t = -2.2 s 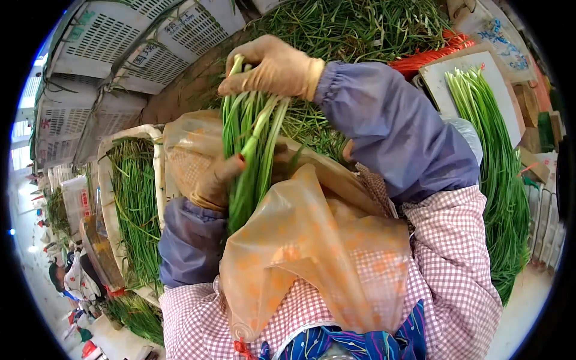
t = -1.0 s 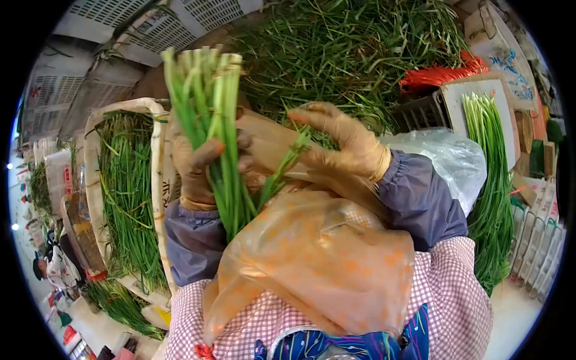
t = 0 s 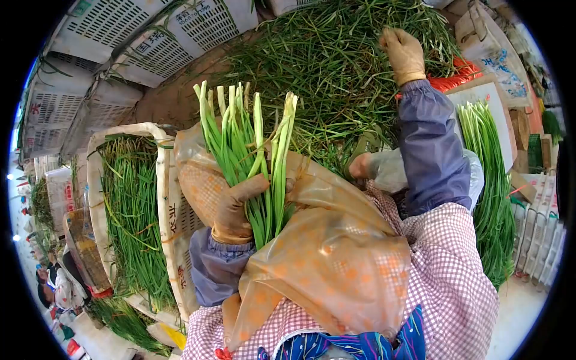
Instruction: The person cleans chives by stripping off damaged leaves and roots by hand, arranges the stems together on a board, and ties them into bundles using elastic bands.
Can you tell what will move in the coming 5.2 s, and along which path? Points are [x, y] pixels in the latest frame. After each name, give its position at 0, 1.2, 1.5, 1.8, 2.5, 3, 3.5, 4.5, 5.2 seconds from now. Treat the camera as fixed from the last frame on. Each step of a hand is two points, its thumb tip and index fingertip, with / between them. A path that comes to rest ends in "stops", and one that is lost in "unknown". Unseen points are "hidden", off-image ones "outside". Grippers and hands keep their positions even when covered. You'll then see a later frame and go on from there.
bunch of green chives: [252, 166] [254, 167] [261, 165] [248, 166] [236, 171] [226, 170] [232, 168] [250, 168] [235, 173]
left hand: [262, 181]/[275, 162] [276, 178]/[273, 161] [281, 184]/[280, 169] [269, 184]/[269, 167] [246, 180]/[256, 157] [220, 171]/[248, 159] [251, 182]/[262, 160] [268, 183]/[271, 168] [248, 170]/[239, 153]
right hand: [375, 35]/[371, 35] [302, 136]/[282, 132] [309, 108]/[297, 102] [412, 43]/[419, 38] [355, 82]/[340, 88] [398, 28]/[376, 33] [277, 191]/[256, 170] [302, 97]/[298, 106] [343, 68]/[329, 77]

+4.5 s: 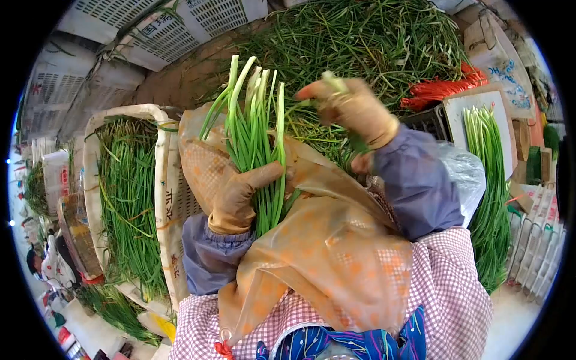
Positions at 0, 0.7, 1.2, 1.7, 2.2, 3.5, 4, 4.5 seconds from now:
bunch of green chives: [256, 153] [242, 157] [234, 152] [247, 152] [257, 149] stops
left hand: [276, 170]/[278, 155] [256, 154]/[247, 136] [246, 163]/[262, 142] [239, 158]/[266, 144] [247, 156]/[277, 141] [271, 159]/[273, 147] stops
right hand: [316, 84]/[310, 93] [361, 59]/[345, 66] [399, 33]/[386, 30] [317, 93]/[317, 95] [308, 102]/[308, 72] [291, 117]/[292, 121] [356, 74]/[355, 66] [328, 69]/[316, 76]

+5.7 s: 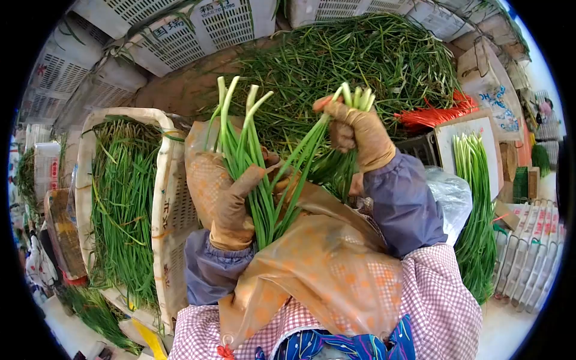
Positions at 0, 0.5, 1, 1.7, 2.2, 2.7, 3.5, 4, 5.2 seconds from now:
bunch of green chives: [250, 166] [253, 163] [265, 160] [270, 162] [271, 167] [276, 161] [275, 165] [283, 161] [261, 164]
left hand: [261, 168]/[268, 156] [260, 168]/[271, 156] [284, 175]/[281, 164] [265, 164]/[282, 167] [272, 169]/[277, 168] [283, 174]/[275, 159] [274, 175]/[272, 164] [275, 174]/[277, 164] [275, 175]/[269, 157]
right hand: [332, 101]/[322, 105] [437, 50]/[433, 52] [290, 111]/[291, 119] [306, 118]/[302, 111] [293, 140]/[284, 135] [318, 111]/[315, 97] [412, 62]/[413, 64] [343, 60]/[320, 66] [378, 70]/[365, 74]

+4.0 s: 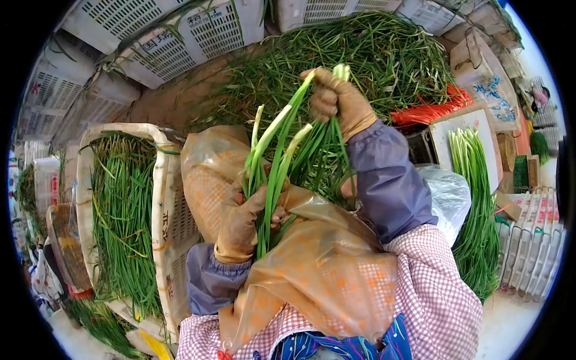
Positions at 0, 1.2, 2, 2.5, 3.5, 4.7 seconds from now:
bunch of green chives: [273, 171] [251, 175] [359, 138] [291, 177] [338, 172] [412, 137]
left hand: [265, 185]/[268, 174] [265, 186]/[259, 168] [245, 162]/[246, 155] [261, 163]/[258, 162] [267, 180]/[262, 181] [270, 122]/[260, 107]
right hand: [328, 65]/[306, 73] [363, 73]/[351, 77] [400, 54]/[385, 61] [273, 149]/[277, 145] [339, 69]/[343, 69] [495, 84]/[475, 92]

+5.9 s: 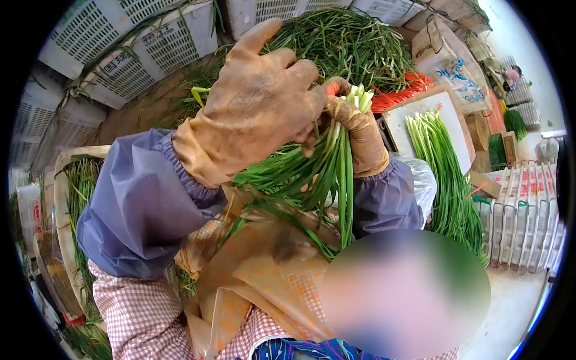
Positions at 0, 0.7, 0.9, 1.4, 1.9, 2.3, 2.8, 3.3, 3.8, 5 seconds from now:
bunch of green chives: [311, 162] [345, 126] [321, 114] [279, 104] [249, 121] [242, 130] [246, 138] [257, 146] [272, 153] [252, 143]
left hand: [296, 96]/[302, 94] [263, 75]/[252, 29] [333, 149]/[320, 37] [297, 106]/[297, 78] [245, 101]/[255, 78] [240, 105]/[258, 84] [249, 111]/[257, 94] [270, 124]/[279, 105] [271, 120]/[283, 116] [150, 71]/[152, 52]
right hand: [334, 100]/[324, 91] [425, 76]/[408, 72] [338, 41]/[345, 34] [273, 34]/[269, 29] [254, 147]/[259, 115] [251, 169]/[239, 151] [281, 104]/[283, 84] outside [223, 99]/[215, 94] [378, 115]/[374, 103]

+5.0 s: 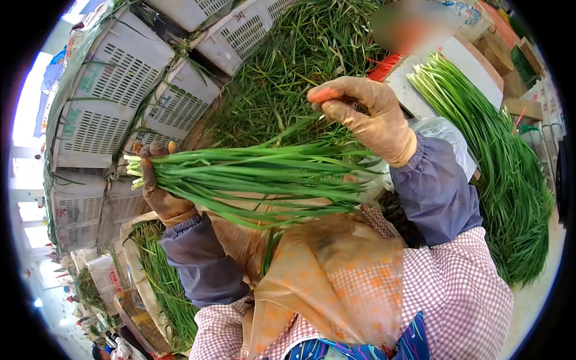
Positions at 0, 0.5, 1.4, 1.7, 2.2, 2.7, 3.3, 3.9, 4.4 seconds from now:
bunch of green chives: [252, 175] [227, 217] [226, 237] [223, 238] [232, 238] [227, 239] [234, 235] [224, 242] [229, 239]
left hand: [148, 161]/[144, 146] [157, 207]/[145, 187] [175, 237]/[173, 226] [177, 237]/[176, 229] [177, 239]/[173, 226] [179, 239]/[178, 228] [186, 242]/[180, 228] [188, 250]/[183, 237] [193, 247]/[186, 241]
right hand: [327, 108]/[318, 98] [237, 201]/[233, 177] [225, 215]/[215, 210] [230, 224]/[215, 220] [216, 211]/[219, 211] [225, 223]/[221, 220] [272, 125]/[264, 115] [167, 255]/[159, 247] [245, 216]/[244, 209]

